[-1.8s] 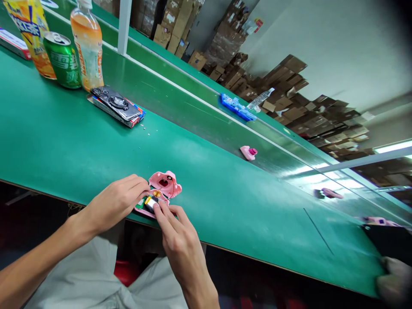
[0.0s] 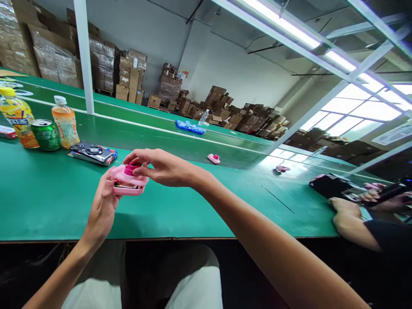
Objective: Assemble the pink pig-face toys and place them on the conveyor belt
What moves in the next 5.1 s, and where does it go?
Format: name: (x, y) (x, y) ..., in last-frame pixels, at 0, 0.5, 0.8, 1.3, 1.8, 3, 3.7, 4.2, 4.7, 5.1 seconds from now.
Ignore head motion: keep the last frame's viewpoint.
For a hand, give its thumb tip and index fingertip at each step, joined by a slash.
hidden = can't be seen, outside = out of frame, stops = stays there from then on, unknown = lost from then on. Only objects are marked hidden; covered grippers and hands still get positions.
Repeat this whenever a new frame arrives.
pink pig-face toy camera: (129, 179) (127, 176) (130, 177) (135, 175) (135, 182) (157, 150) (178, 149) stops
pink pig-face toy camera: hidden hidden hidden hidden hidden hidden outside (65, 175) (106, 192) (138, 211)
left hand: (109, 176)/(121, 167) (111, 168)/(129, 165) (117, 170)/(134, 168) (131, 175)/(130, 173) (134, 182)/(133, 179) (136, 196)/(140, 202) unknown
right hand: (132, 171)/(124, 169) (131, 172)/(140, 166) (136, 181)/(134, 178) (146, 184)/(143, 182) (148, 192)/(145, 193) (167, 158)/(170, 163) (172, 151)/(185, 149) unknown

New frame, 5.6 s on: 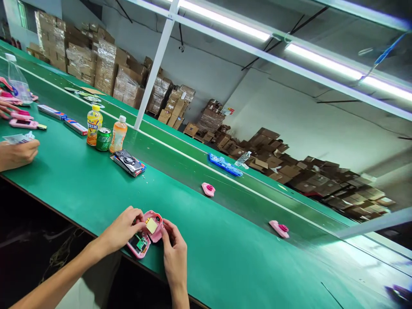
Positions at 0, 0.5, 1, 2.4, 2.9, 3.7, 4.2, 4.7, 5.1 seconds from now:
left hand: (144, 223)/(143, 226) (143, 216)/(135, 218) (143, 211)/(145, 212) (139, 207)/(141, 205) unknown
right hand: (161, 226)/(159, 220) (154, 222)/(155, 213) (145, 208)/(142, 209) unknown

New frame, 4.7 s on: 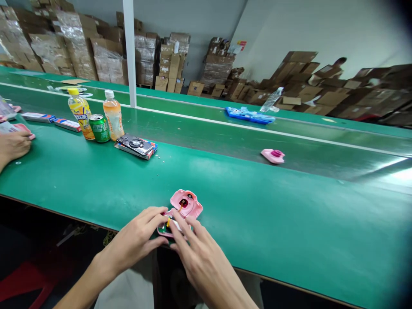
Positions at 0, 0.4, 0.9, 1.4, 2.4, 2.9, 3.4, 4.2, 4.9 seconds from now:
pink pig-face toy camera: (180, 214) (182, 223) (186, 226) (173, 199) (211, 212) (225, 222) (219, 217) (279, 122) (292, 150)
left hand: (166, 234)/(174, 221) (165, 233)/(173, 225) (167, 232)/(175, 225) (149, 187)/(163, 170) (172, 184)/(174, 173) (190, 196)/(187, 192) (191, 197)/(190, 194) (158, 209)/(159, 196) (165, 206)/(158, 186)
right hand: (185, 237)/(168, 220) (217, 210)/(205, 215) (168, 203)/(179, 200) (174, 183)/(159, 179) (208, 197)/(191, 194) (214, 216)/(200, 217) (214, 215)/(208, 211) (232, 149)/(238, 147) (234, 165)/(236, 163)

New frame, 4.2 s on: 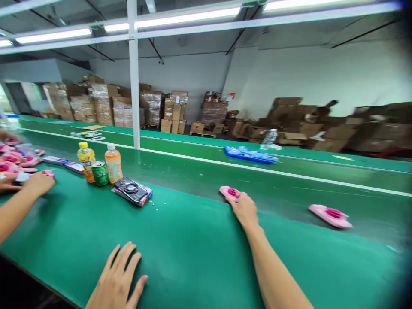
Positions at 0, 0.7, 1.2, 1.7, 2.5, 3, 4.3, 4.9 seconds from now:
pink pig-face toy camera: (230, 193) (243, 222) stops
pink pig-face toy camera: (47, 175) (47, 175) (47, 175) (103, 209) outside outside outside (182, 302)
left hand: (140, 274)/(142, 254) (146, 273)/(142, 241) (101, 218)/(91, 198) (107, 220)/(109, 202) (175, 270)/(176, 243) (179, 273)/(177, 268) (174, 273)/(177, 289) (163, 264)/(167, 281)
right hand: (225, 195)/(231, 194) (230, 214)/(234, 211) unknown

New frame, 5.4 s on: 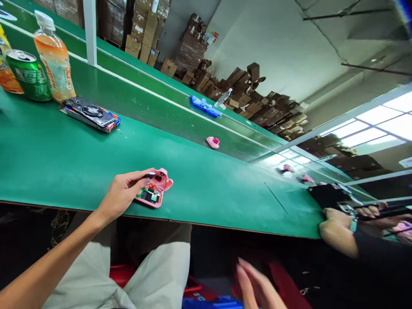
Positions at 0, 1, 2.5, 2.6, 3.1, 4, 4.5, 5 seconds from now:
pink pig-face toy camera: (154, 188) (151, 192) (153, 195) (156, 196) (154, 199) (147, 161) (151, 164) (163, 186)
left hand: (151, 179)/(156, 171) (157, 199)/(162, 176) (144, 210)/(148, 203) (143, 210)/(147, 205) (140, 200)/(141, 184) (129, 143)/(138, 136) (129, 146)/(136, 141) (140, 155)/(138, 147)
right hand: (218, 241)/(217, 232) (160, 193)/(156, 195) (183, 189)/(173, 195) (171, 166)/(172, 183) (144, 173)/(155, 172) (153, 139)/(149, 135) (151, 160)/(149, 155) (158, 172)/(166, 168)

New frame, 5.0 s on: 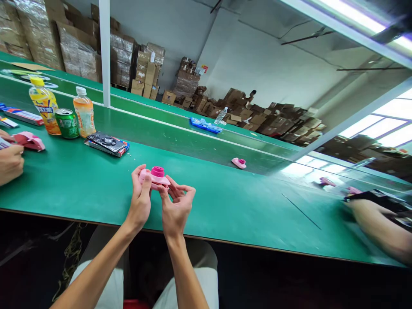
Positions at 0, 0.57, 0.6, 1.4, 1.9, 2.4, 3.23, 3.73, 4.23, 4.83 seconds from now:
pink pig-face toy camera: (155, 179) (130, 173) (129, 172) (172, 126) (206, 129) stops
pink pig-face toy camera: (27, 142) (27, 142) (27, 142) (27, 142) (27, 142) (27, 142) (27, 142) (27, 142) (27, 142) (71, 185)
left hand: (146, 171)/(145, 166) (135, 180)/(137, 179) (134, 180)/(136, 179) unknown
right hand: (162, 184)/(169, 182) (144, 191)/(151, 193) (143, 191)/(150, 193) (183, 149)/(196, 148) (184, 164)/(189, 160) (186, 167)/(186, 165) (186, 161)/(190, 157) (187, 163)/(188, 159) (189, 162)/(188, 163) (83, 183)/(90, 178)

